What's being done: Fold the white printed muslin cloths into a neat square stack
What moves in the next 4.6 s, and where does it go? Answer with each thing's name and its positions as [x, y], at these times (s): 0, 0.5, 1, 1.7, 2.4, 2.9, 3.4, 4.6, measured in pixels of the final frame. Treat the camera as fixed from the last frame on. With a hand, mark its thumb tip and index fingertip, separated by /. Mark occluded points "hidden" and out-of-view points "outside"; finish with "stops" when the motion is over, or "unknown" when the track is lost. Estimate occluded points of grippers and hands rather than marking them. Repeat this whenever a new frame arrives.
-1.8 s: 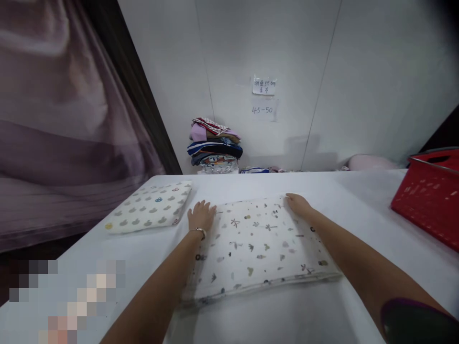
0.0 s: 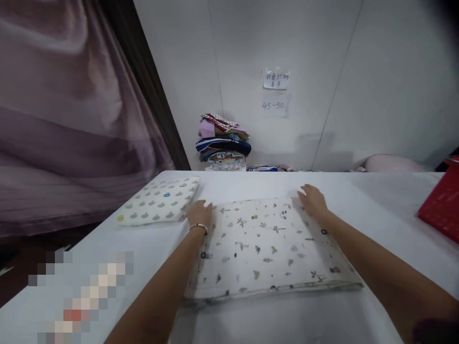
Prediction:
white muslin cloth with small scattered prints: [264, 244] [264, 244] [264, 244] [272, 262] [265, 263] [263, 260] [263, 262] [261, 266]
left hand: [212, 205]/[207, 201] [222, 208]/[219, 203] [178, 277]/[181, 273] [180, 301]/[186, 301] [180, 301]/[183, 310] [180, 301]/[181, 313] [179, 302]/[182, 315] [184, 306]/[179, 308]
right hand: [297, 194]/[298, 190] [281, 209]/[281, 200] [306, 228]/[306, 216] [189, 307]/[191, 307] [186, 304]/[189, 306] [181, 315]/[185, 307] [180, 316]/[183, 308] [186, 313]/[185, 305]

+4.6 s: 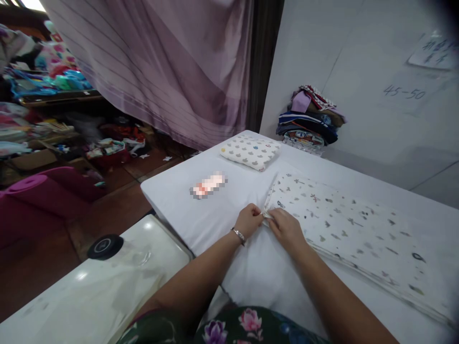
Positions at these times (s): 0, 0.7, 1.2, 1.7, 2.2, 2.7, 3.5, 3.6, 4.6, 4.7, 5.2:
white muslin cloth with small scattered prints: [341, 227] [342, 227] [341, 222] [341, 225] [336, 220] [328, 214] [325, 214] [325, 214] [331, 217] [332, 219] [337, 238]
left hand: [263, 217]/[260, 216] [269, 213]/[261, 210] [264, 210]/[260, 208] [266, 212]/[260, 209] [265, 212]/[259, 207] [267, 211]/[260, 206] [268, 212]/[261, 208] [269, 212]/[262, 208] [266, 211]/[259, 205] [266, 211]/[259, 206] [257, 219]/[255, 212]
right hand: [271, 219]/[267, 216] [266, 221]/[265, 219] [277, 230]/[273, 215] [325, 244]/[314, 232] [332, 249]/[320, 232] [349, 252]/[337, 237] [427, 287]/[439, 299] [428, 285]/[439, 293] [425, 290]/[442, 304] [428, 287]/[438, 297] [454, 334]/outside

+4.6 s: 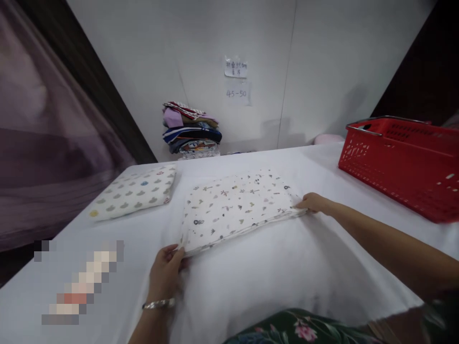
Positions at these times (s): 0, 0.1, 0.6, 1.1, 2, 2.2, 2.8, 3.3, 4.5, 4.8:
white muslin cloth with small scattered prints: [239, 204] [239, 205] [249, 216] [247, 225] [247, 217] [247, 217] [238, 216] [213, 226] [209, 226] [209, 226]
left hand: [185, 247]/[178, 246] [184, 247]/[177, 246] [176, 266]/[173, 260] [175, 264]/[176, 258] [211, 206]/[201, 198] [212, 206]/[201, 198] [193, 205]/[189, 210] [200, 203]/[193, 205] [192, 200]/[193, 199] [192, 200]/[194, 198]
right hand: [295, 206]/[302, 207] [295, 204]/[299, 205] [310, 218]/[313, 215] unknown

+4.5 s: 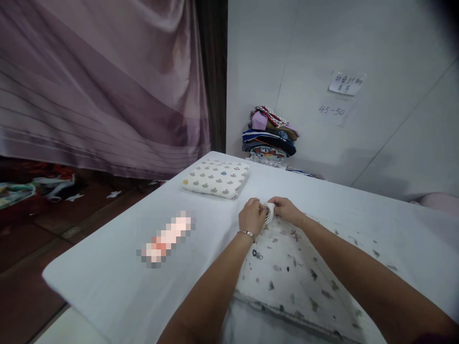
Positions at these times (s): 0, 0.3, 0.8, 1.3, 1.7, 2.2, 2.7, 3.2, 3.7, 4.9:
white muslin cloth with small scattered prints: [305, 269] [306, 271] [305, 271] [303, 267] [304, 266] [313, 261] [332, 272] [347, 292] [342, 287] [326, 288]
left hand: [265, 209]/[265, 209] [265, 210]/[267, 209] [262, 205]/[263, 206] [265, 212]/[263, 209] [258, 209]/[255, 206] [256, 213]/[250, 212] [248, 219]/[246, 223] [250, 258]/[242, 261] [251, 262]/[248, 262] [250, 271]/[240, 277]
right hand: [273, 211]/[267, 207] [273, 212]/[266, 208] [270, 212]/[264, 207] [267, 206]/[265, 203] [264, 206]/[258, 201] [259, 211]/[254, 202] [270, 260]/[261, 246] [255, 250]/[250, 247] [247, 248]/[253, 252] [243, 250]/[245, 250]

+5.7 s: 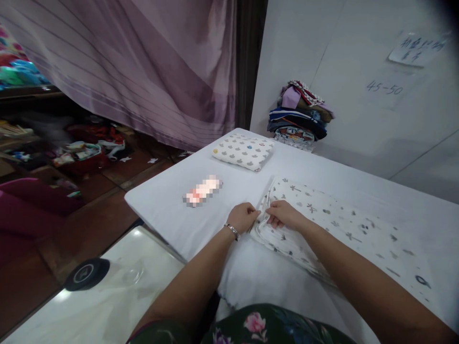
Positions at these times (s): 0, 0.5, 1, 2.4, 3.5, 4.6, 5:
white muslin cloth with small scattered prints: [336, 235] [334, 233] [336, 236] [321, 239] stops
left hand: [261, 213]/[256, 217] [263, 216]/[262, 218] [263, 215]/[259, 219] [267, 222]/[263, 222] [264, 221]/[262, 221] [266, 219]/[263, 206] [265, 218]/[264, 213]
right hand: [266, 213]/[269, 215] [260, 210]/[265, 216] [267, 210]/[269, 216] [281, 200]/[274, 203] [274, 195]/[271, 201] [274, 197]/[266, 194] [276, 197]/[271, 196]

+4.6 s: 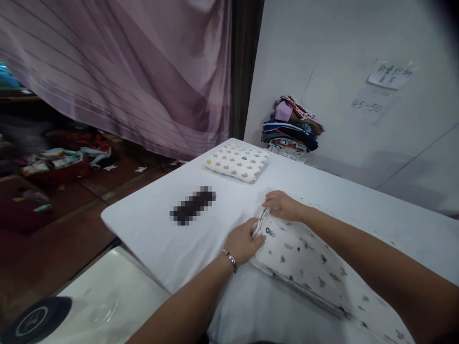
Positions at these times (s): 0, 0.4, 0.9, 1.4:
left hand: [263, 237]/[260, 222] [263, 237]/[261, 231] [260, 230]/[256, 242] [260, 230]/[254, 242]
right hand: [271, 212]/[262, 208] [273, 211]/[268, 211] [268, 205]/[267, 209] [261, 206]/[259, 208]

